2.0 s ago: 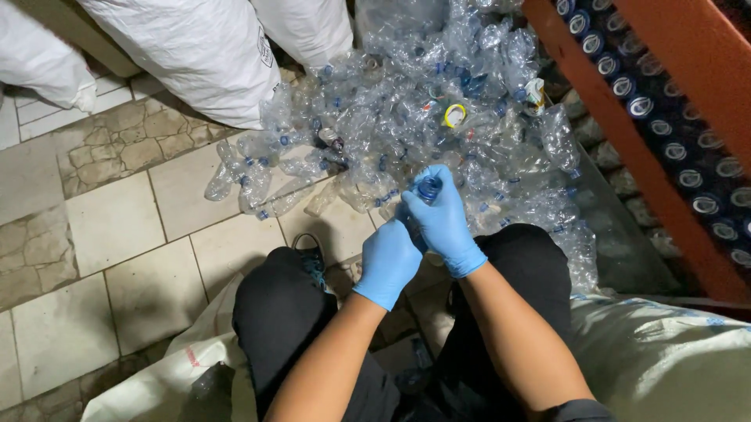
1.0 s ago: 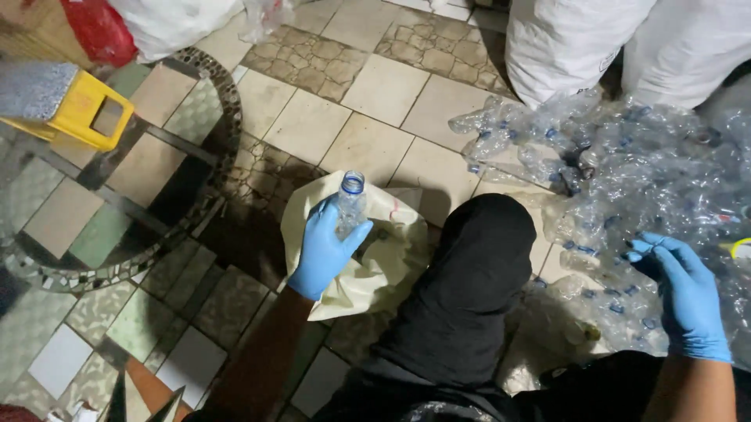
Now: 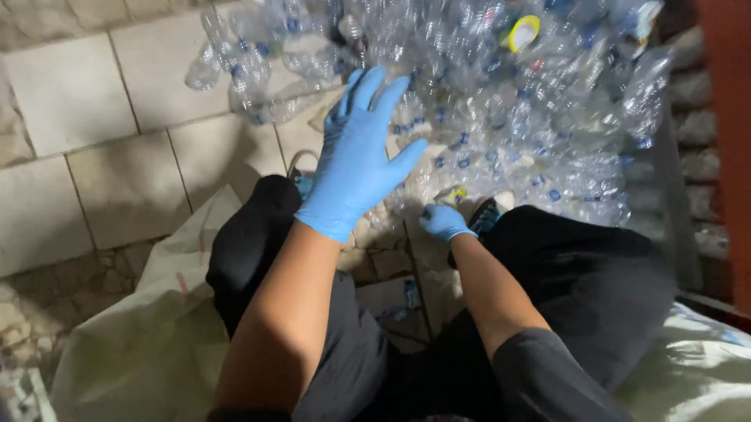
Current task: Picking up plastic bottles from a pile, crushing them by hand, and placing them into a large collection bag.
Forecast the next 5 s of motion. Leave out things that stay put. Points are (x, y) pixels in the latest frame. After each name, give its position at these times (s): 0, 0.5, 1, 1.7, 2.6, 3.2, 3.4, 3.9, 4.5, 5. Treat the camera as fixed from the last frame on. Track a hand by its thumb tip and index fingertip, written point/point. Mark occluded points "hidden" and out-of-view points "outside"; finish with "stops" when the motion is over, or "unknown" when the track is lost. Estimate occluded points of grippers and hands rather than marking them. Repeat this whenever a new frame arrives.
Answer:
clear plastic bottle with blue neck ring: hidden hidden (413, 100) (505, 129) (530, 182) (486, 133) (482, 127) (199, 306) hidden hidden
left hand: (418, 143)/(401, 78) (425, 156)/(416, 109) (439, 125)/(401, 86) (494, 116)/(499, 129) (552, 180)/(530, 196) (489, 165)/(476, 161) (482, 154)/(472, 156) (214, 313)/(186, 280) (183, 330)/(115, 307) (439, 102)/(431, 63)
right hand: (424, 220)/(427, 216) (379, 228)/(385, 220) (410, 136)/(418, 109) (536, 125)/(512, 79) (687, 91)/(521, 62) (493, 41)/(487, 73) (497, 45)/(483, 68) (478, 34)/(458, 38) (449, 85)/(435, 84) (457, 170)/(464, 164)

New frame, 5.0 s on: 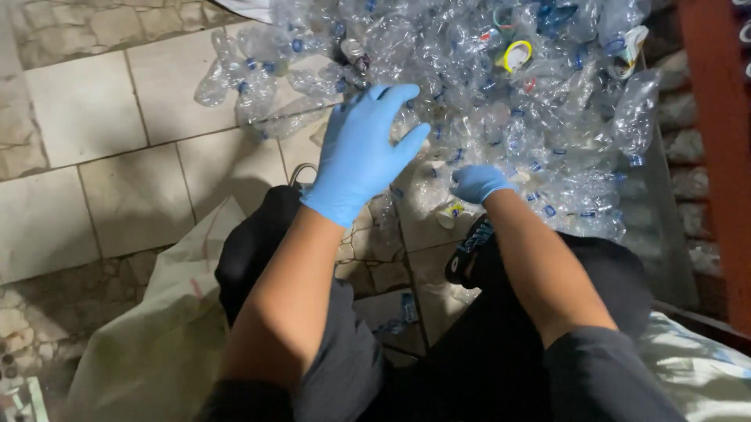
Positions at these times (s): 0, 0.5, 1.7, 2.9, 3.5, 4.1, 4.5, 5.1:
clear plastic bottle with blue neck ring: hidden hidden (494, 206) (518, 230) (512, 171) (486, 156) (469, 151) (334, 227)
left hand: (424, 130)/(417, 92) (449, 106)/(441, 87) (519, 194)/(527, 194) (514, 250)/(516, 258) (546, 207)/(515, 166) (504, 192)/(491, 166) (476, 181)/(469, 153) (379, 250)/(352, 216)
right hand: (450, 188)/(456, 182) (382, 200)/(389, 184) (539, 161)/(508, 140) (621, 177)/(512, 180) (530, 76)/(515, 115) (493, 76)/(493, 110) (484, 76)/(481, 107) (482, 81)/(476, 85)

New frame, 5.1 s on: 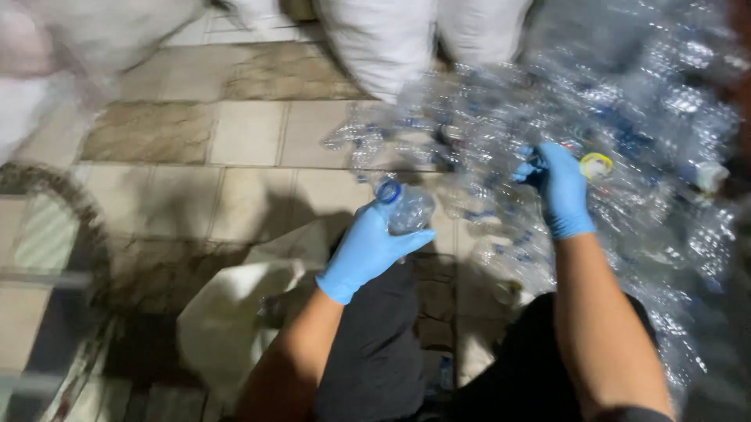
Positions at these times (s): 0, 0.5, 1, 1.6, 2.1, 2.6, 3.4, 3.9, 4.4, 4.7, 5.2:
clear plastic bottle with blue neck ring: (405, 209) (201, 297) hidden hidden hidden hidden hidden hidden hidden hidden hidden
clear plastic bottle with blue neck ring: hidden hidden hidden hidden (490, 242) (508, 147) (547, 241) (531, 212) (565, 261) (556, 266) (545, 228)
left hand: (435, 230)/(419, 208) (232, 313)/(199, 286) (257, 291)/(211, 239) (495, 201)/(490, 142) (501, 164)/(501, 122) (518, 175)/(484, 148) (552, 254)/(561, 258) (530, 232)/(524, 214) (565, 243)/(569, 286) (559, 249)/(566, 271) (528, 204)/(556, 219)
right hand: (539, 144)/(535, 149) (499, 156)/(491, 155) (497, 172)/(488, 173) (483, 269)/(484, 248) (468, 260)/(476, 255) (497, 200)/(505, 183) (569, 225)/(549, 194) (521, 187)/(531, 193) (677, 224)/(581, 173) (636, 178)/(589, 207) (599, 155)/(568, 176)

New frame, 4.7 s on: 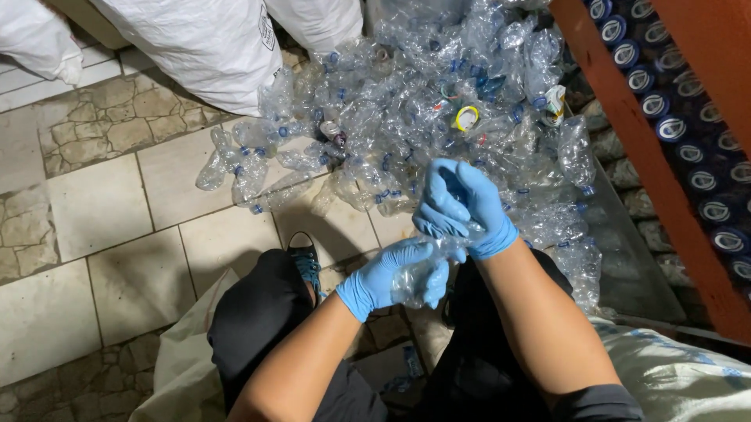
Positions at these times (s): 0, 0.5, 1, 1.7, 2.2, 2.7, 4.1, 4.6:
clear plastic bottle with blue neck ring: (429, 263) (418, 218) (400, 197) (398, 199) (186, 317) (175, 394) stops
open cream woven sack: (188, 363) (188, 363) (188, 363) (188, 363) (188, 363) (188, 363) outside outside
left hand: (428, 244)/(442, 261) (393, 202)/(426, 204) (384, 194)/(393, 197) (402, 219)/(389, 203) outside/(102, 403) outside outside outside/(211, 409)
right hand: (464, 156)/(436, 196) (435, 135)/(416, 163) (406, 142)/(393, 165) (435, 124)/(412, 137) (403, 139)/(395, 142) (370, 162)/(359, 164) (384, 175)/(371, 176) (393, 187)/(393, 187)

